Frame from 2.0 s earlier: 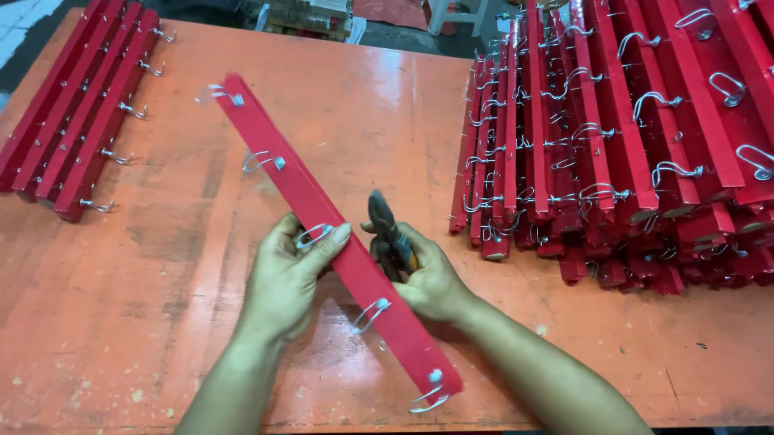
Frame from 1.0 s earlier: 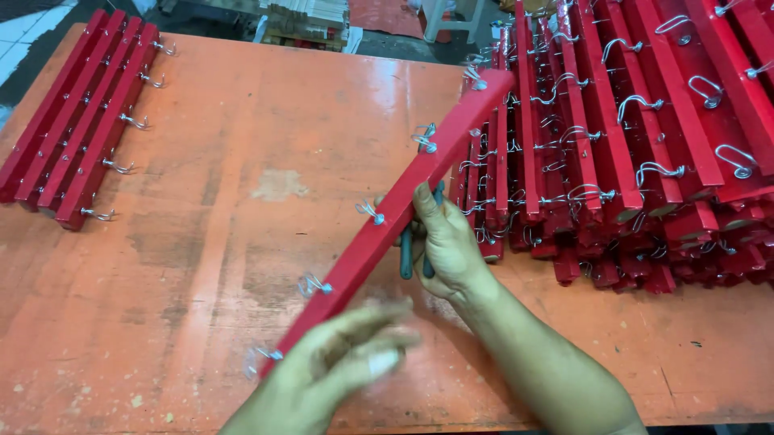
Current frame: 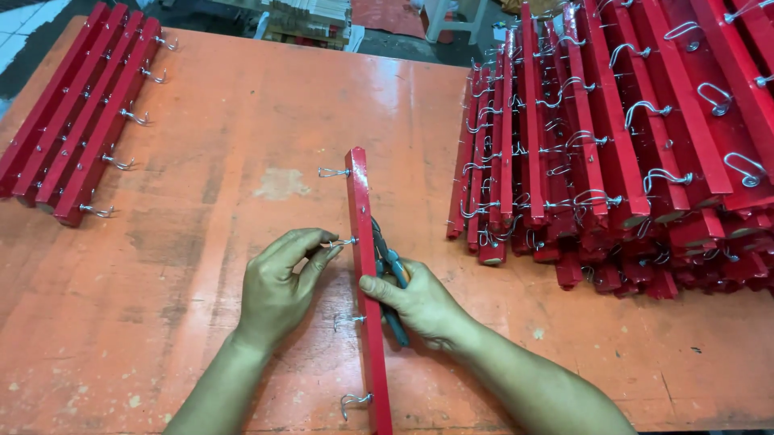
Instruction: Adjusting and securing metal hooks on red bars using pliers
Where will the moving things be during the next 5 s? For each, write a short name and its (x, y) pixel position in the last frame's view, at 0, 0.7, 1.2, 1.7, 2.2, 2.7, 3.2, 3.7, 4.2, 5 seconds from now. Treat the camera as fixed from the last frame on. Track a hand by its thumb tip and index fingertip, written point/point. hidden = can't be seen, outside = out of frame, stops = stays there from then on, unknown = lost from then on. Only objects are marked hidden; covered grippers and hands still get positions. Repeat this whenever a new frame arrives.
red bar with metal hooks: (370, 309) (358, 320) (346, 325) (354, 333) (349, 336) (344, 330) (359, 318) (352, 327) (344, 331) (339, 346)
pliers with teal and orange handles: (388, 268) (374, 278) (422, 267) (410, 276) (403, 288) (372, 313) (377, 283) (369, 288) (361, 294) (375, 232)
left hand: (336, 246)/(337, 237) (300, 189)/(355, 192) (327, 216)/(338, 206) (349, 230)/(354, 220) (335, 231)/(344, 223) (322, 222)/(336, 219) (312, 194)/(359, 200) (276, 148)/(329, 169) (273, 156)/(314, 186) (304, 172)/(323, 191)
right hand: (363, 278)/(376, 285) (348, 295)/(363, 296) (426, 280)/(425, 295) (417, 280)/(416, 297) (401, 269)/(408, 308) (379, 289)/(381, 348) (360, 312)/(370, 303) (346, 321)/(365, 317) (339, 330)/(358, 316) (379, 240)/(363, 239)

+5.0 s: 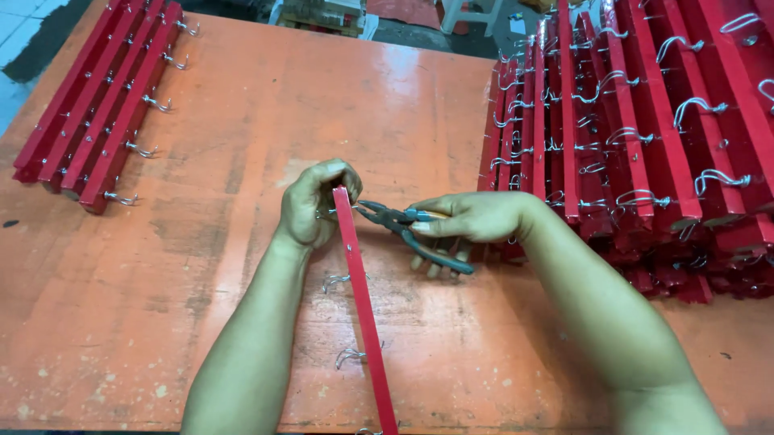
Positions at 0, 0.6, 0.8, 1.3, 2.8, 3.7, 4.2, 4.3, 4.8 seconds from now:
red bar with metal hooks: (370, 341) (367, 342) (367, 344) (365, 342) (365, 267) (298, 203) (303, 200) (300, 196) (223, 119)
pliers with teal and orange handles: (409, 226) (406, 224) (408, 223) (392, 246) (413, 225) (411, 253) stops
left hand: (337, 163)/(354, 183) (343, 169)/(351, 185) (341, 168)/(349, 186) (332, 167)/(342, 185) (380, 259)/(367, 240) (305, 206)/(325, 211) (298, 205)/(316, 213) (294, 202)/(316, 206) (269, 188)/(236, 176)
right hand: (415, 234)/(395, 233) (413, 235)/(393, 229) (413, 240)/(391, 234) (396, 225)/(392, 266) (380, 226)/(390, 230) (406, 284)/(411, 247) (429, 315)/(422, 278) (419, 307)/(414, 279) (256, 263)/(269, 240)

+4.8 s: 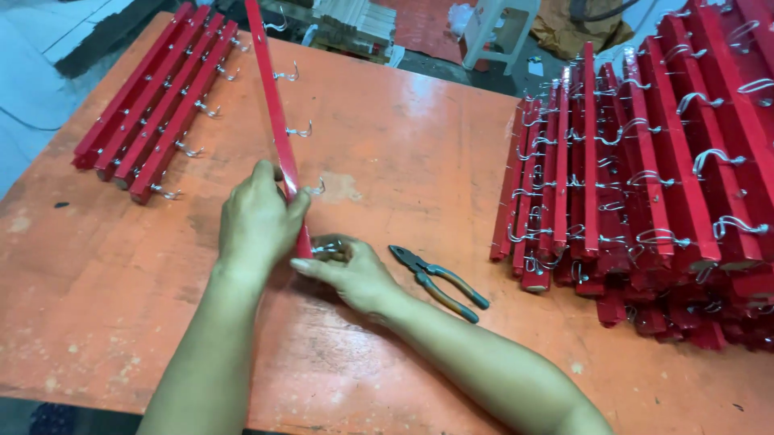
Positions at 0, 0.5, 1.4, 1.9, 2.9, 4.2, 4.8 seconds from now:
red bar with metal hooks: (278, 127) (219, 106) (209, 89) (217, 87) hidden hidden hidden
pliers with teal and orange handles: (432, 277) (432, 277) (432, 277) (432, 277) hidden outside outside
left hand: (308, 194)/(279, 180) (224, 161)/(208, 149) (204, 127)/(192, 118) (223, 134)/(205, 113) (483, 245)/(487, 237) outside outside
right hand: (292, 261)/(302, 242) (231, 235)/(236, 201) (198, 218)/(198, 175) (209, 214)/(218, 181) (435, 285)/(449, 268) outside outside

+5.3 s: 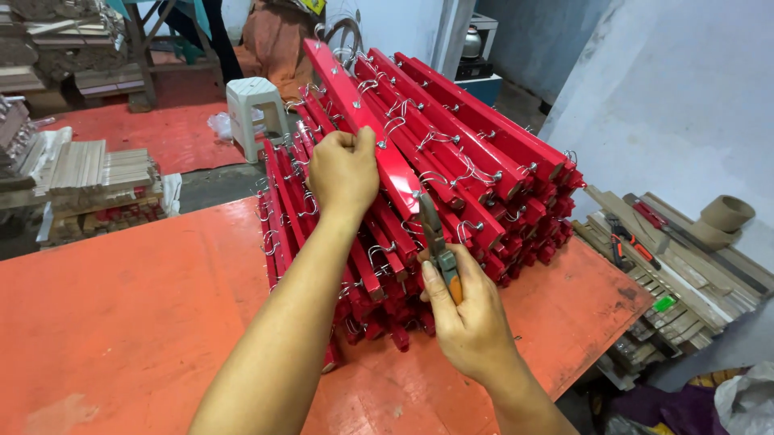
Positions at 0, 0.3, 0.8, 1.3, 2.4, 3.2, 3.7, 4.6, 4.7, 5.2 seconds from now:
pliers with teal and orange handles: (443, 255) (451, 252) (323, 279) (254, 369) outside outside (230, 410) (248, 415) stops
red bar with metal hooks: (366, 127) (340, 153) (268, 305) (234, 428) outside outside outside outside outside outside
left hand: (364, 132)/(365, 162) (332, 153)/(332, 188) (248, 342)/(271, 350) outside (78, 352)/(125, 361) (91, 372)/(115, 391) (136, 381)/(149, 384) (161, 401)/(169, 401) (167, 403)/(175, 402) (180, 398)/(180, 402)
right hand: (427, 268)/(419, 263) (436, 261)/(422, 253) (303, 279)/(293, 286) (233, 383)/(225, 391) outside outside (226, 413)/(215, 419) (249, 427)/(244, 427) (245, 432)/(239, 434) (249, 429)/(247, 432)

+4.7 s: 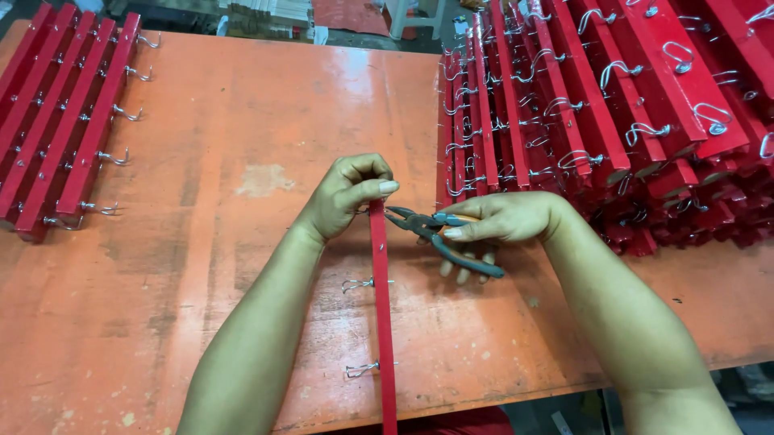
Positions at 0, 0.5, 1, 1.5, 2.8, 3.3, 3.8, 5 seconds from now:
pliers with teal and orange handles: (438, 232) (439, 230) (408, 251) (385, 262) (391, 251) (388, 257) (437, 252) (411, 270)
red bar with metal hooks: (386, 355) (386, 355) (377, 348) (374, 343) (374, 308) (370, 313) (369, 318) (363, 315)
left hand: (390, 187)/(388, 192) (395, 189)/(389, 195) (368, 176)/(368, 185) (341, 158)/(355, 177) (307, 171)/(363, 180) (343, 195)/(357, 188) (362, 213)/(366, 196) (348, 202)/(354, 193)
right hand: (446, 240)/(424, 243) (446, 240)/(430, 245) (416, 226)/(405, 282) (388, 249)/(375, 276) (365, 279)/(368, 263) (359, 280)/(360, 264) (438, 259)/(425, 267) (413, 252)/(420, 292)

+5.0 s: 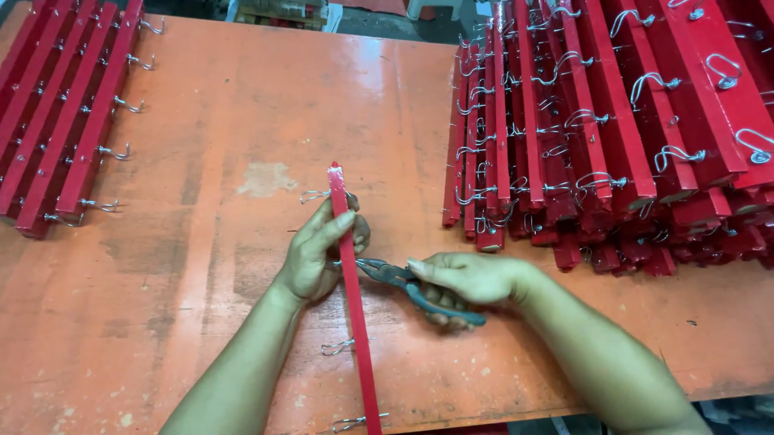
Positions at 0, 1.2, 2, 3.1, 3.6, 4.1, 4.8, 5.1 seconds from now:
pliers with teal and orange handles: (412, 285) (379, 289) (396, 240) (407, 235) (399, 246) (416, 250) (427, 275) (424, 273)
red bar with metal hooks: (360, 332) (351, 297) (375, 248) (384, 238) (371, 250) (374, 262) (368, 264) (361, 256)
left hand: (349, 215)/(357, 204) (291, 162)/(343, 178) (326, 207)/(353, 182) (335, 193)/(380, 189) (333, 194)/(371, 190) (375, 222)/(382, 198) (374, 233)/(373, 206) (365, 227)/(364, 199)
right hand: (415, 267)/(421, 308) (376, 295)/(366, 306) (380, 271)/(387, 265) (388, 266)/(396, 259) (376, 279)/(390, 271) (410, 267)/(395, 263) (437, 277)/(423, 293) (428, 271)/(428, 293)

